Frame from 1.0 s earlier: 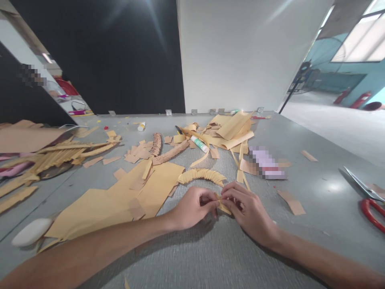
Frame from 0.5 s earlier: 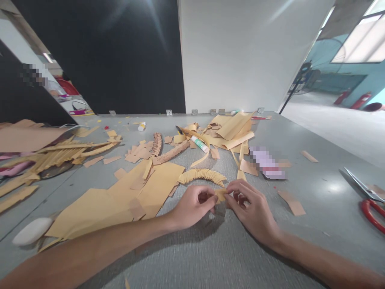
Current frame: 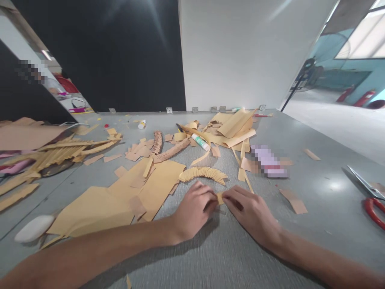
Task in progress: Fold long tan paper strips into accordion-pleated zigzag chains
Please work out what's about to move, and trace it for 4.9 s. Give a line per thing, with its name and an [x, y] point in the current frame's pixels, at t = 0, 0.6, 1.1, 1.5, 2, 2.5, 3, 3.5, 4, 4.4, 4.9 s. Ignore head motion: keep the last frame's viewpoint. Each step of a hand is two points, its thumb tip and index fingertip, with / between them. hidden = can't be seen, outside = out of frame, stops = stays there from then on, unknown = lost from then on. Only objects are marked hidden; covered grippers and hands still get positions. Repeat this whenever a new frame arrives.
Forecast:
left hand: [219, 201]/[221, 205] [213, 204]/[221, 206] [211, 210]/[223, 204] [205, 215]/[220, 202] [218, 203]/[224, 200] [226, 196]/[232, 205] [223, 194]/[226, 202] [224, 198]/[225, 206] [224, 197]/[225, 204] [221, 194]/[222, 197] [222, 201]/[228, 200]
right hand: [227, 199]/[223, 203] [231, 203]/[222, 207] [229, 208]/[219, 208] [241, 218]/[223, 210] [230, 204]/[224, 204] [232, 203]/[230, 207] [231, 211]/[220, 204] [225, 201]/[225, 211] [225, 202]/[226, 210] [222, 198]/[225, 207] [225, 194]/[227, 205]

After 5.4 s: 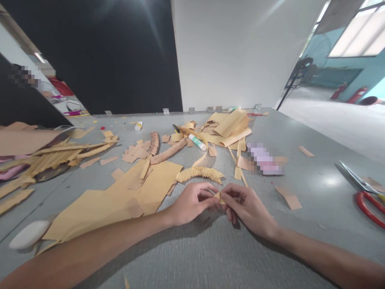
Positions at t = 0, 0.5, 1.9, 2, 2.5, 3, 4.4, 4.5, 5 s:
left hand: [223, 199]/[222, 197] [222, 195]/[220, 200] [222, 201]/[217, 213] [222, 201]/[217, 212] [219, 194]/[216, 192] [218, 195]/[214, 198] [214, 194]/[215, 198] [215, 195]/[215, 199] [217, 203]/[215, 208]
right hand: [221, 194]/[222, 204] [219, 196]/[220, 207] [219, 197]/[220, 204] [219, 197]/[221, 206] [222, 194]/[223, 200] [219, 200]/[222, 200] [218, 196]/[220, 196] [218, 197]/[219, 196] [225, 205]/[218, 200]

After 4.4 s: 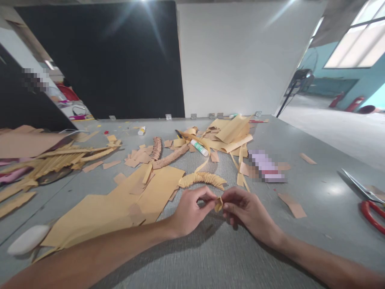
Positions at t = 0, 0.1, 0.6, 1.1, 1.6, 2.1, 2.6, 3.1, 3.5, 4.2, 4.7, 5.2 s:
small folded tan paper piece: [219, 205] [219, 205] [223, 209] [226, 206] [227, 209] [224, 210] [220, 206] [222, 208] hidden hidden [220, 198] [221, 198]
left hand: [218, 201]/[218, 205] [218, 201]/[219, 206] [220, 210]/[218, 215] [223, 213]/[225, 209] [227, 221]/[230, 205] [225, 215]/[223, 210] [225, 214]/[224, 205] [224, 212]/[226, 211] [225, 213]/[226, 208] [220, 209]/[223, 214] [226, 206]/[224, 195] [223, 197]/[224, 198]
right hand: [222, 202]/[223, 203] [222, 203]/[222, 203] [228, 213]/[221, 206] [230, 210]/[222, 206] [228, 211]/[222, 207] [223, 210]/[220, 212] [224, 207]/[218, 211] [222, 208]/[214, 211] [222, 209]/[219, 216] [221, 208]/[214, 213] [226, 201]/[220, 200] [228, 201]/[221, 198]

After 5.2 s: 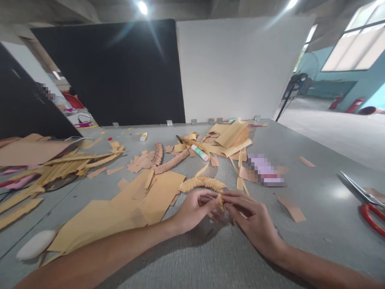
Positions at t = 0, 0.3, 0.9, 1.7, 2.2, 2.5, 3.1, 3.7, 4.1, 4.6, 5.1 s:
small folded tan paper piece: [220, 201] [222, 204] [220, 212] [220, 213] [222, 213] [221, 197] [222, 203] [220, 208] [232, 196] [232, 192] [233, 197]
yellow-tan pleated paper chain: [203, 182] [203, 182] [203, 182] [203, 182] [203, 182] [203, 182] [203, 182] [203, 182] [203, 182] [208, 199] [202, 234]
left hand: [222, 201]/[224, 201] [223, 204]/[220, 205] [224, 210]/[220, 220] [228, 218]/[222, 230] [227, 212]/[222, 229] [220, 198]/[219, 216] [221, 203]/[220, 223] [225, 215]/[214, 225] [216, 202]/[219, 202] [214, 205]/[219, 196] [225, 211]/[220, 198]
right hand: [227, 204]/[220, 202] [225, 206]/[222, 198] [223, 209]/[220, 213] [224, 209]/[223, 215] [225, 206]/[225, 212] [228, 203]/[223, 200] [227, 206]/[221, 198] [223, 210]/[221, 205] [233, 193]/[235, 195] [231, 193]/[233, 187] [234, 198]/[234, 193]

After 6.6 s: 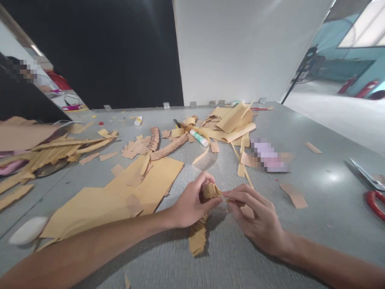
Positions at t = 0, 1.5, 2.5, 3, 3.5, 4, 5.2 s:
yellow-tan pleated paper chain: [200, 225] [191, 220] [189, 213] [189, 210] [189, 210] [190, 212] [194, 218]
left hand: [225, 198]/[215, 192] [223, 200]/[222, 178] [214, 184]/[219, 181] [207, 191]/[212, 187] [212, 187]/[214, 183] [215, 184]/[217, 190] [218, 187]/[218, 193]
right hand: [232, 205]/[222, 197] [227, 196]/[224, 194] [224, 200]/[216, 192] [229, 197]/[226, 191] [229, 208]/[218, 192] [227, 208]/[216, 190] [231, 197]/[230, 196]

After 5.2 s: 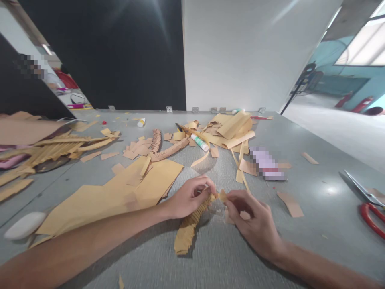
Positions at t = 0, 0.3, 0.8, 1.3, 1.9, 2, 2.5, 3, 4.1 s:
small folded tan paper piece: [223, 196] [222, 195] [222, 193] [220, 196] [221, 195] [221, 195] [223, 197] [219, 205] [219, 202]
yellow-tan pleated paper chain: [191, 220] [191, 221] [198, 222] [201, 226] [204, 227] [202, 229] [197, 234] [198, 241] [199, 241]
left hand: [216, 191]/[216, 197] [217, 193]/[219, 196] [220, 195]/[218, 188] [220, 198]/[218, 187] [220, 198]/[221, 187] [220, 199]/[221, 185] [220, 197]/[222, 202] [216, 207]/[221, 208] [222, 215]/[221, 199]
right hand: [228, 202]/[227, 201] [222, 203]/[223, 200] [227, 195]/[228, 194] [227, 196]/[221, 197] [226, 195]/[224, 198] [227, 195]/[226, 199] [227, 198]/[227, 200] [225, 203]/[230, 206] [221, 207]/[224, 206]

